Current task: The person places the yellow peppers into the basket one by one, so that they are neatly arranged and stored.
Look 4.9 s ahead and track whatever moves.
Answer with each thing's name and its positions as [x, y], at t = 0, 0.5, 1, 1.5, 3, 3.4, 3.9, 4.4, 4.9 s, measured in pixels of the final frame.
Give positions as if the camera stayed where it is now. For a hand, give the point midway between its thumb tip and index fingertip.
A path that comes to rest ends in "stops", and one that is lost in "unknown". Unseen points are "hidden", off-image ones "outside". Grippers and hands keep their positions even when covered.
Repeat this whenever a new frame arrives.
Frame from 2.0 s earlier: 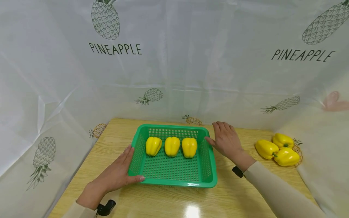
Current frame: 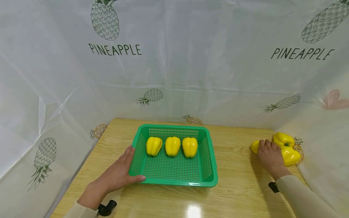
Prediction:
yellow bell pepper: [260, 148] [244, 151] [242, 152] [243, 150] [241, 146] [239, 143] [236, 139] [232, 134] [203, 122]
right hand: [267, 150] [248, 150] [241, 153] [245, 150] [246, 149] [245, 148] [241, 143] [237, 137] [207, 126]

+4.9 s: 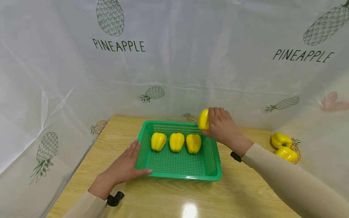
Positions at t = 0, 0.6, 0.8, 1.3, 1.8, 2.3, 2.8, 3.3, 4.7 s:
yellow bell pepper: [205, 121] [162, 140] [159, 147] [156, 156] [154, 159] stops
right hand: [208, 124] [164, 142] [161, 150] [156, 160] [153, 162] [153, 159] [153, 160] [156, 160] [216, 127]

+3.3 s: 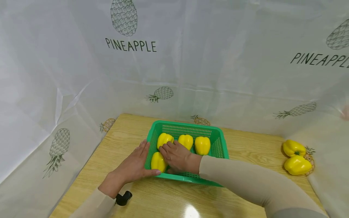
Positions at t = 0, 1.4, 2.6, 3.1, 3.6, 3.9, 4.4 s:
yellow bell pepper: [298, 165] [298, 165] [290, 163] stops
right hand: [163, 162] [226, 131] [290, 161] [295, 164] [299, 166] [300, 167] [305, 165]

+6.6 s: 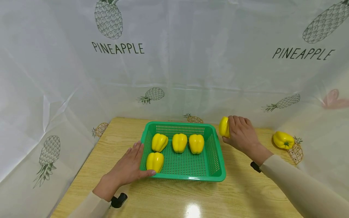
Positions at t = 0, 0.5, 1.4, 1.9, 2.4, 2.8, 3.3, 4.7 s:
yellow bell pepper: [226, 127] [202, 127] [180, 153] [176, 162] [175, 162] [175, 163] stops
right hand: [230, 130] [206, 130] [183, 159] [178, 166] [177, 166] [179, 166] [179, 166] [184, 155]

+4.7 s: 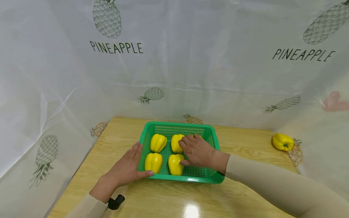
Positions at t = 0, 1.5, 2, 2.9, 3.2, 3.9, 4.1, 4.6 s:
yellow bell pepper: [282, 142] hidden hidden [280, 140] [279, 139] [269, 140] [264, 142] [249, 146]
right hand: [183, 156] [273, 137] [282, 142] [285, 145] [284, 144] [276, 142] [270, 143] [255, 147]

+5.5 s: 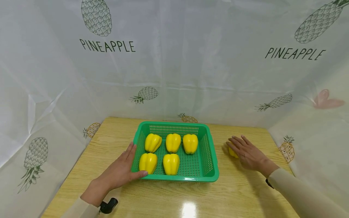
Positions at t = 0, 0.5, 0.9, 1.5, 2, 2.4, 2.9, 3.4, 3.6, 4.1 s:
yellow bell pepper: [234, 151] [235, 149] [235, 147] [236, 146] [235, 141] [231, 134] [214, 130] [198, 145] [195, 151] [192, 159]
right hand: [236, 151] [236, 149] [238, 148] [240, 150] [240, 145] [235, 137] [218, 132] [200, 147] [197, 153] [194, 162]

